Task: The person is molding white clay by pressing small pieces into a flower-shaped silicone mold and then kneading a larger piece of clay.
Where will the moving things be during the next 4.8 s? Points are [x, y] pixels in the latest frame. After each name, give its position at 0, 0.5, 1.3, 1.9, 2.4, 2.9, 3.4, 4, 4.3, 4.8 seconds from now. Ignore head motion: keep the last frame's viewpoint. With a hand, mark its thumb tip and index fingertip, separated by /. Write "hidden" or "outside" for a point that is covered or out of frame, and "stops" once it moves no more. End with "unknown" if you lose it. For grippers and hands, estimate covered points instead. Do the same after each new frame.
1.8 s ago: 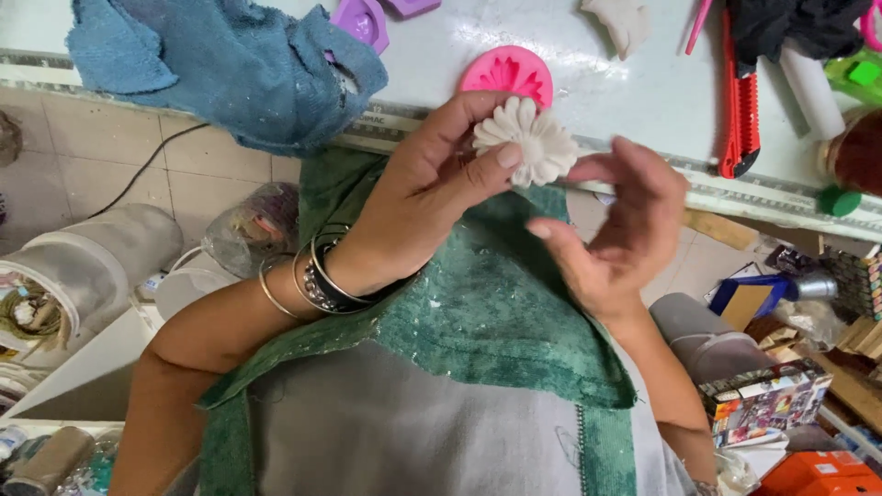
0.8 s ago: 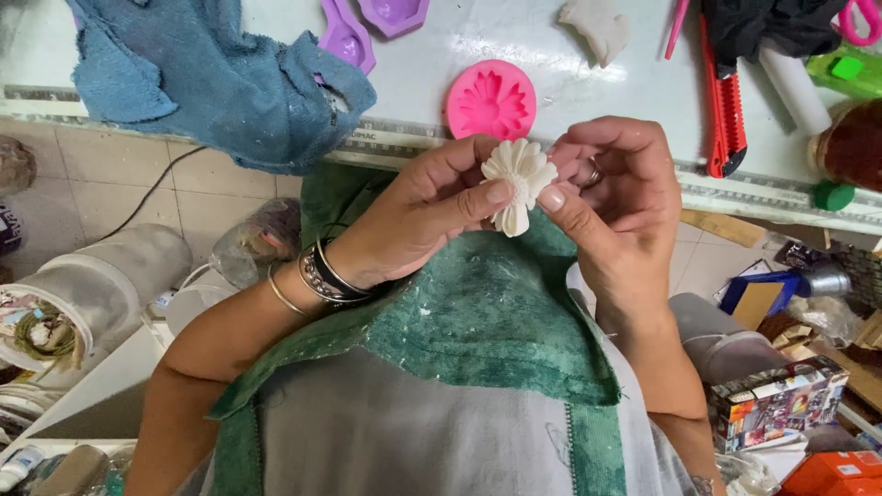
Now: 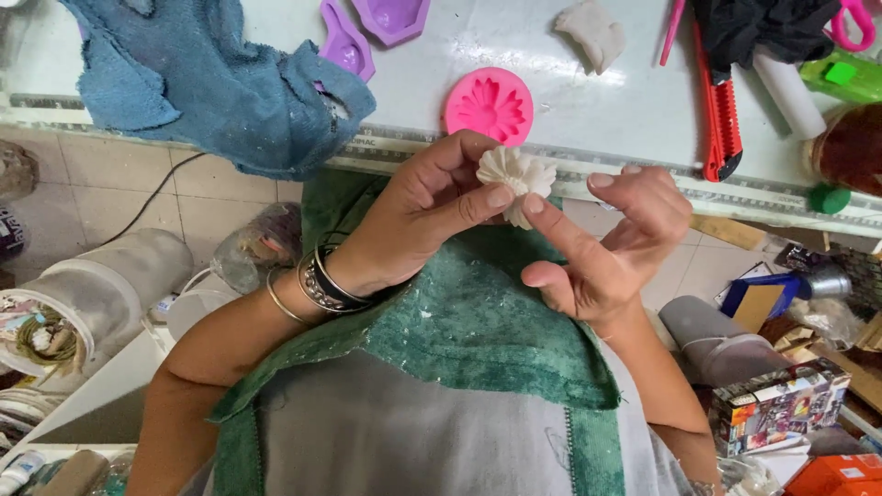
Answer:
white clay flower: [517, 180] [518, 182] [512, 176] [510, 187] [508, 192] [499, 179] [502, 183] [501, 180] [505, 185] [509, 194]
pink sculpting tool with gray tip: [675, 22] [675, 22] [675, 22] [675, 22] [669, 83] [663, 144] [614, 168] [601, 187] [673, 217] [599, 233]
left hand: [502, 196]/[512, 171] [512, 198]/[499, 191] [509, 196]/[505, 170] [505, 202]/[532, 167] [505, 199]/[521, 180] [504, 192]/[516, 167] [506, 197]/[522, 167] [507, 197]/[515, 166] [512, 202]/[518, 170] [515, 207]/[528, 172]
right hand: [540, 278]/[537, 204] [552, 197]/[554, 190] [575, 188]/[567, 163] [566, 221]/[592, 183] [680, 35]/[694, 57] [688, 144]/[683, 152] [618, 166]/[618, 163] [603, 185]/[598, 187] [685, 214]/[661, 213] [608, 228]/[575, 240]

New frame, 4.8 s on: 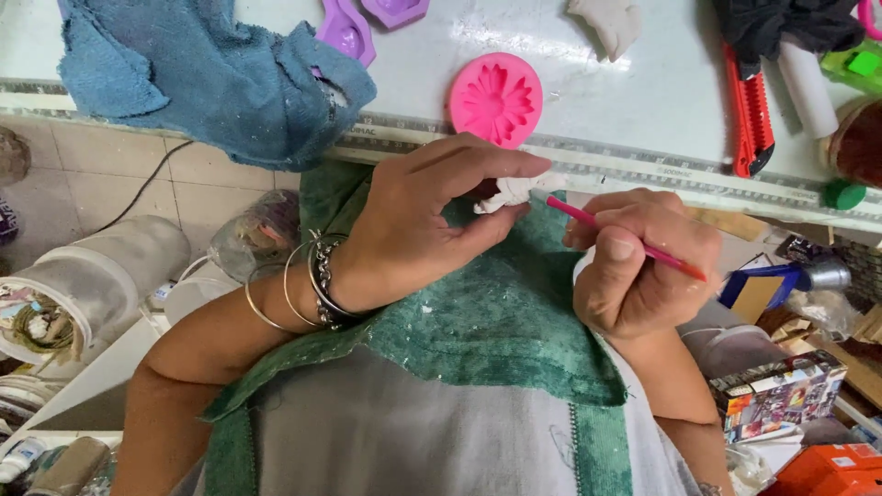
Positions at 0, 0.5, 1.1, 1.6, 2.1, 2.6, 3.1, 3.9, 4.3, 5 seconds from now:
white clay flower: [520, 190] [520, 192] [523, 195] [522, 192] [525, 191] [516, 180] [513, 180] [522, 188] [526, 195] [529, 208]
pink sculpting tool with gray tip: [617, 236] [613, 232] [618, 231] [627, 237] [617, 253] [686, 240] [617, 189] [594, 244] [606, 250] [686, 248]
left hand: [525, 204]/[541, 168] [517, 202]/[544, 172] [519, 203]/[548, 179] [523, 206]/[543, 173] [538, 214]/[545, 170] [530, 203]/[531, 159] [522, 204]/[526, 156] [535, 209]/[539, 166] [535, 225]/[545, 173] [533, 236]/[546, 145]
right hand: [627, 230]/[588, 240] [625, 221]/[588, 243] [626, 222]/[600, 238] [636, 226]/[601, 239] [628, 243]/[659, 256] [670, 208]/[698, 198] [622, 185]/[624, 192] [621, 244]/[644, 280] [624, 242]/[593, 265] [725, 261]/[693, 219]

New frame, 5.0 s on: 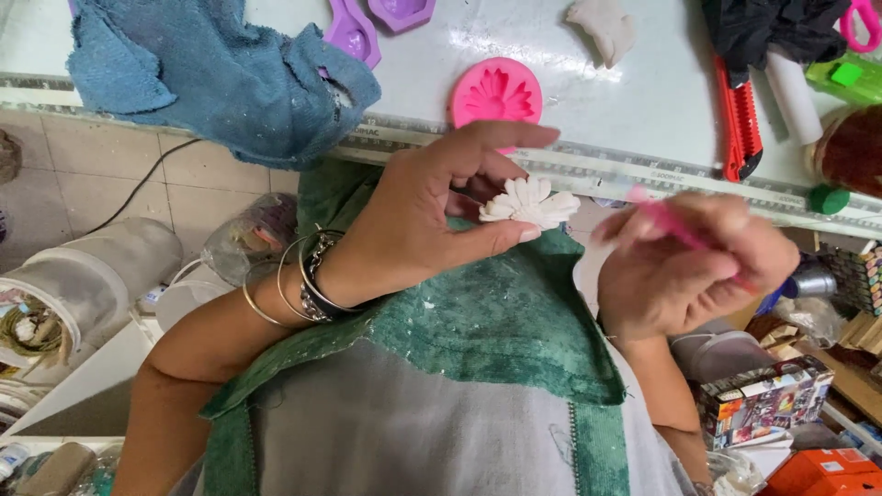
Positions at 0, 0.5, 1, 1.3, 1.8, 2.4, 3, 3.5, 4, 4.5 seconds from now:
white clay flower: [529, 205] [541, 192] [546, 200] [547, 193] [546, 193] [545, 185] [533, 186] [530, 185] [510, 170] [508, 161]
pink sculpting tool with gray tip: [682, 233] [594, 157] [606, 152] [611, 154] [601, 160] [607, 157] [615, 149] [597, 148] [661, 153] [624, 190]
left hand: [533, 233]/[546, 144] [524, 208]/[536, 158] [524, 200]/[527, 161] [520, 196]/[532, 165] [523, 189]/[529, 172] [530, 196]/[531, 157] [525, 201]/[530, 175] [528, 198]/[539, 174] [506, 187]/[509, 162] [492, 172]/[526, 152]
right hand: [716, 254]/[686, 215] [556, 210]/[570, 193] [562, 201]/[576, 192] [552, 209]/[579, 180] [547, 205]/[572, 164] [545, 203]/[577, 166] [582, 194]/[578, 173] [579, 183]/[569, 176] [635, 175]/[633, 145] [632, 192]/[618, 185]

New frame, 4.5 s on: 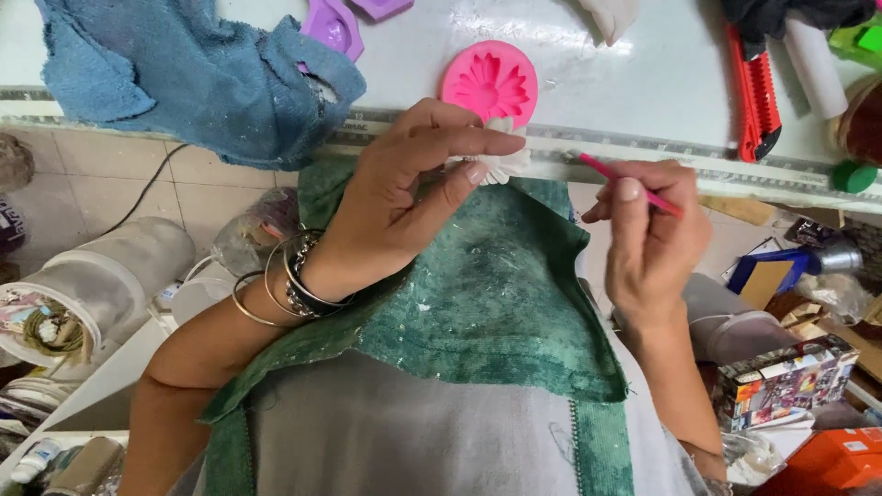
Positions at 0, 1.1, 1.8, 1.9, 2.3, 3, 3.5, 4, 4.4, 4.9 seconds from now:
white clay flower: [496, 157] [512, 171] [514, 169] [508, 165] [506, 161] [516, 175] [516, 181] [511, 172] [516, 182] [518, 181]
pink sculpting tool with gray tip: [624, 182] [620, 216] [655, 222] [640, 156] [605, 110] stops
left hand: [479, 169]/[515, 146] [513, 192]/[521, 138] [515, 194]/[502, 125] [512, 190]/[496, 122] [500, 185]/[522, 154] [516, 205]/[511, 130] [511, 207]/[485, 114] [513, 201]/[475, 105] [511, 211]/[483, 107] [517, 207]/[478, 108]
right hand: [635, 182]/[621, 174] [626, 204]/[620, 198] [646, 202]/[616, 200] [637, 161]/[619, 158] [537, 201]/[560, 154] [506, 271]/[527, 185] [516, 273]/[536, 193] [542, 243]/[553, 179] [497, 284]/[507, 197] [511, 285]/[521, 195]

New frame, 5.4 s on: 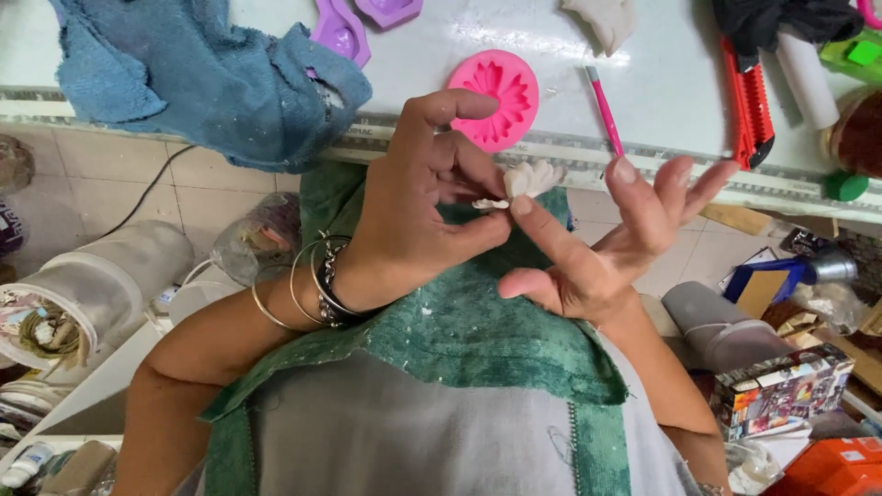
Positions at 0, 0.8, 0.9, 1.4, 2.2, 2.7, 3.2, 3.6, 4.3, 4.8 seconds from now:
white clay flower: [521, 185] [518, 181] [521, 181] [525, 189] [525, 202] [525, 200] [523, 194] [533, 189] [527, 205] [532, 203]
left hand: [515, 211]/[489, 114] [515, 207]/[486, 115] [518, 208]/[484, 117] [525, 219]/[494, 149] [528, 223]/[500, 146] [530, 223]/[501, 151] [524, 210]/[494, 140] [530, 225]/[511, 150] [527, 219]/[513, 177] [525, 219]/[545, 181]
right hand: [501, 288]/[514, 202] [505, 286]/[517, 198] [508, 284]/[524, 195] [594, 234]/[603, 161] [549, 195]/[589, 151] [568, 201]/[602, 133] [556, 199]/[601, 151] [561, 190]/[605, 138] [566, 185]/[554, 190] [582, 173]/[566, 176]

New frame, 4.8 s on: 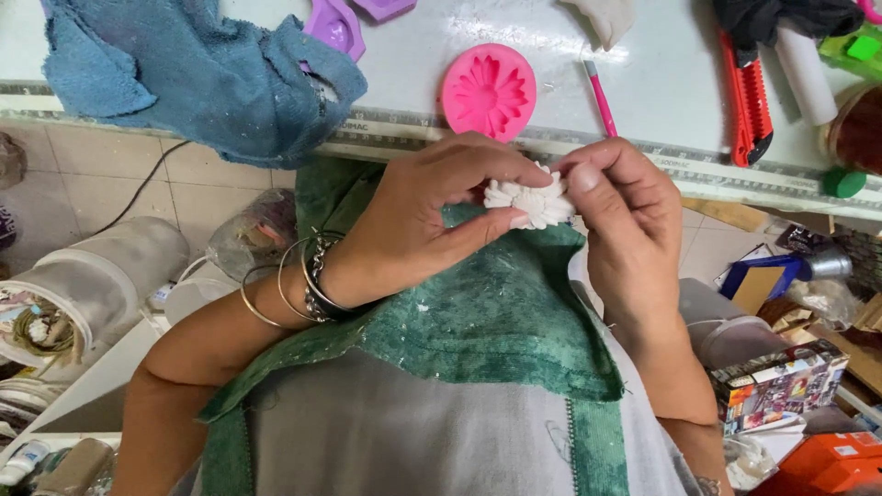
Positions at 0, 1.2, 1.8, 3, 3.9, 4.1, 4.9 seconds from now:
white clay flower: [531, 200] [521, 225] [523, 217] [524, 222] [527, 226] [530, 216] [535, 183]
left hand: [524, 216]/[544, 178] [522, 241]/[540, 197] [522, 241]/[536, 144] [532, 244]/[524, 129] [532, 248]/[521, 132] [533, 239]/[524, 132] [525, 199]/[529, 146]
right hand: [581, 170]/[565, 172] [568, 320]/[539, 214] [551, 316]/[541, 214] [548, 219]/[585, 169] [548, 214]/[588, 161] [572, 199]/[599, 144] [562, 197]/[605, 144]

